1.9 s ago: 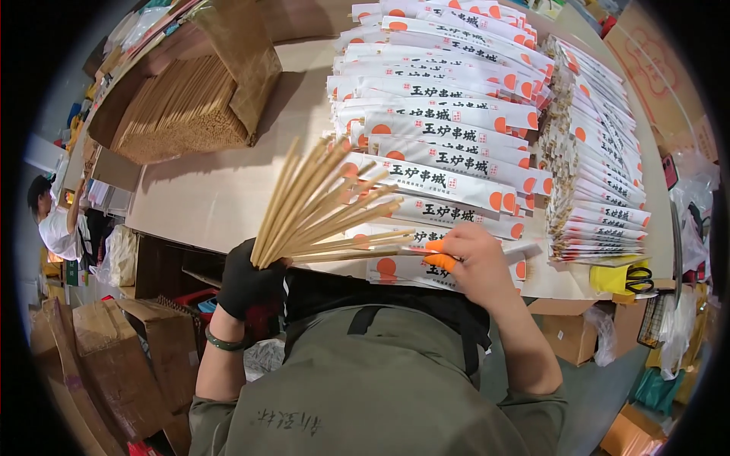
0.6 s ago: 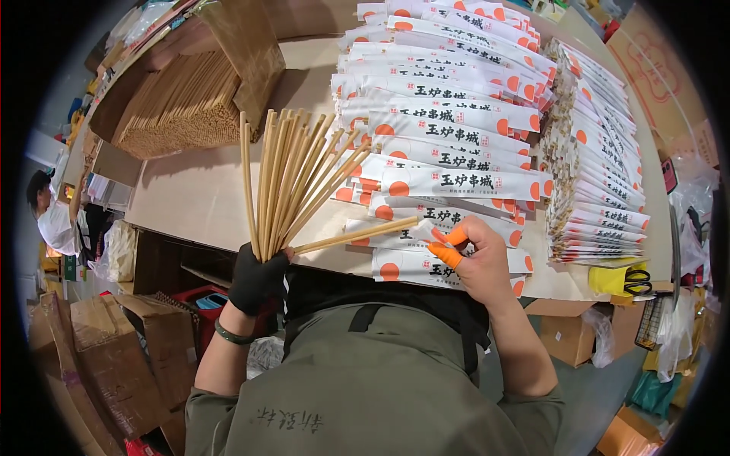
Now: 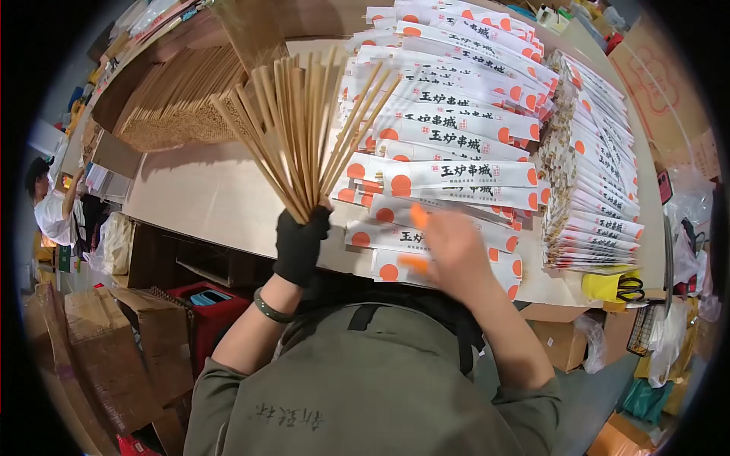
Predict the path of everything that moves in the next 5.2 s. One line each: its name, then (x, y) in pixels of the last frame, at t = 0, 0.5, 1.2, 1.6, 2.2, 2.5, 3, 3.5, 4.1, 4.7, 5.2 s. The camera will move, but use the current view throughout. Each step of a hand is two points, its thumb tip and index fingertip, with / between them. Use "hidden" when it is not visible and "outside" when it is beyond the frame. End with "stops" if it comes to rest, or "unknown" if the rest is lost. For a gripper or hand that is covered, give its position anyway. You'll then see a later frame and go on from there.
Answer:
bunch of bamboo chopsticks: (303, 142) (299, 169) (296, 181) (327, 182) (324, 153) (313, 169) (329, 185) (324, 184) (332, 175) (273, 201) (302, 153)
white printed paper chopstick sleeve: hidden (455, 266) (463, 242) (477, 238) (472, 160) (472, 160) (472, 160) (472, 160) (472, 160) hidden hidden
white printed paper chopstick sleeve: hidden hidden hidden hidden hidden (458, 265) (472, 220) (490, 233) (483, 228) (467, 165) (467, 165)
left hand: (330, 204)/(332, 206) (311, 227)/(309, 229) (304, 244)/(300, 241) (307, 234)/(304, 223) (329, 213)/(327, 217) (315, 216)/(308, 211) (316, 239)/(315, 235) (292, 241)/(294, 237) (295, 230)/(295, 228) (298, 199)/(290, 196) (305, 193)/(298, 190)
right hand: (420, 250)/(421, 230) (426, 284)/(424, 275) (428, 248)/(444, 245) (423, 246)/(426, 238) (419, 279)/(412, 266) (416, 277)/(415, 266) (442, 226)/(455, 228) (447, 241)/(449, 232) (444, 236)/(447, 229) (426, 269)/(424, 243) (413, 284)/(410, 265)

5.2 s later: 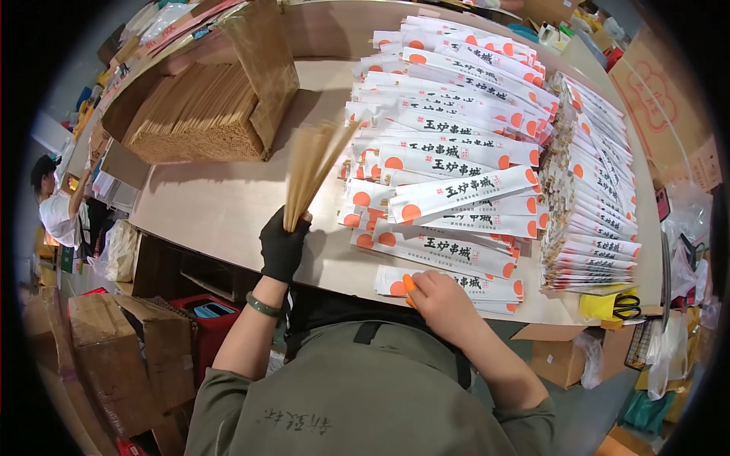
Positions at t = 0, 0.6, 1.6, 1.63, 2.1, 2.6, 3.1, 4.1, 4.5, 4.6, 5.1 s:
bunch of bamboo chopsticks: (308, 177) (345, 222) (306, 195) (297, 193) (296, 196) (317, 203) (317, 200) (324, 208) (319, 212) (327, 221) (312, 166)
white printed paper chopstick sleeve: hidden hidden hidden hidden (456, 284) (459, 253) (458, 265) (474, 220) stops
white printed paper chopstick sleeve: hidden hidden hidden hidden hidden hidden hidden (454, 270) (469, 271) (472, 272) (462, 238)
left hand: (311, 216)/(304, 212) (334, 240)/(330, 238) (326, 243)/(326, 242) (323, 243)/(325, 243) (333, 240)/(341, 242) (309, 253)/(305, 250) (313, 249)/(312, 241) (312, 258)/(307, 255) (301, 260)/(298, 254) (304, 260)/(300, 256) (326, 224)/(324, 225)
right hand: (413, 304)/(410, 287) (311, 262)/(334, 203) (336, 248)/(354, 211) (351, 250)/(371, 211) (416, 295)/(414, 286) (430, 257)/(441, 259) (411, 272)/(417, 259) (427, 277)/(436, 273) (436, 268)/(443, 262) (432, 273)/(437, 263) (420, 282)/(428, 260)

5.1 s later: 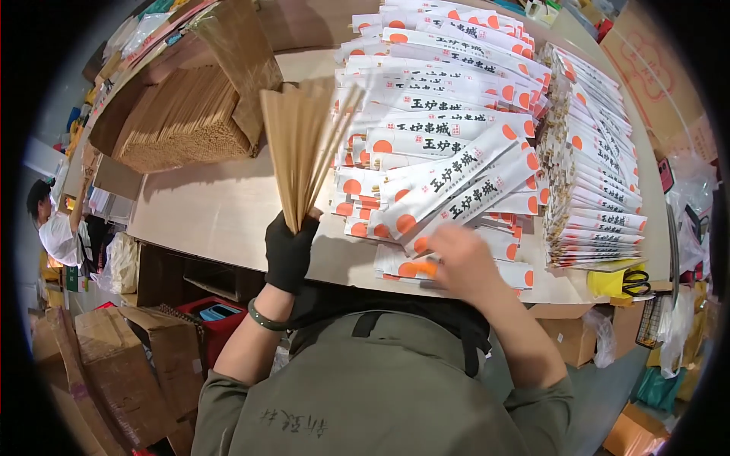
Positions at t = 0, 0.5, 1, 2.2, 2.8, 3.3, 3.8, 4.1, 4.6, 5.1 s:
bunch of bamboo chopsticks: (299, 157) (326, 202) (315, 214) (384, 200) (378, 174) (328, 197) (314, 207) (296, 195) (314, 197) (321, 167)
white printed paper chopstick sleeve: hidden (465, 270) (471, 256) (465, 144) (470, 158) stops
white printed paper chopstick sleeve: hidden hidden hidden hidden hidden (457, 274) (466, 247) (470, 251) (462, 257) (461, 206)
left hand: (318, 215)/(317, 216) (317, 253)/(314, 252) (294, 260)/(293, 257) (388, 256)/(393, 254) (384, 229)/(388, 221) (323, 249)/(322, 252) (307, 266)/(307, 265) (293, 261)/(291, 258) (302, 246)/(305, 237) (325, 222)/(327, 226)
right hand: (420, 268)/(426, 244) (420, 284)/(421, 273) (431, 260)/(434, 254) (425, 157)/(429, 120) (416, 282)/(412, 254) (415, 292)/(416, 279) (429, 250)/(441, 251) (435, 254)/(445, 253) (415, 268)/(416, 248) (422, 283)/(420, 271)

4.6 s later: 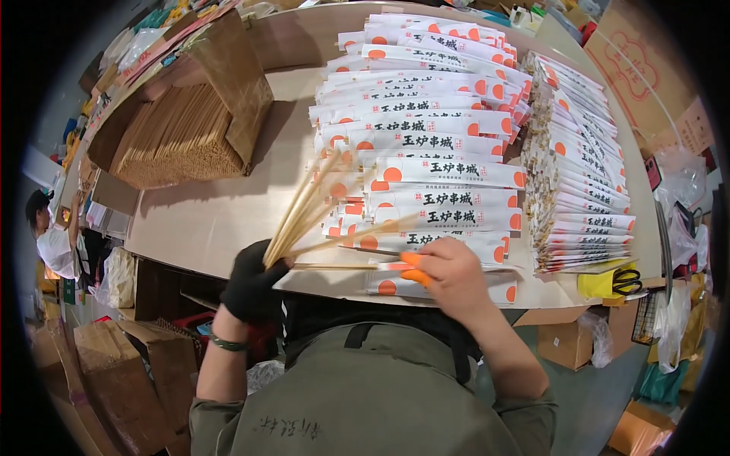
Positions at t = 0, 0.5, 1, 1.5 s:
bunch of bamboo chopsticks: (303, 214) (309, 185) (280, 217) (282, 221)
white printed paper chopstick sleeve: (447, 267) (445, 218) stops
white printed paper chopstick sleeve: hidden (446, 281) (444, 280) (443, 267)
left hand: (293, 261)/(295, 252) (315, 238)/(317, 241) (290, 269)/(291, 272) (281, 275)/(281, 273)
right hand: (402, 279)/(402, 260) (411, 293)/(408, 283) (408, 282)/(413, 276) (414, 272)/(419, 269)

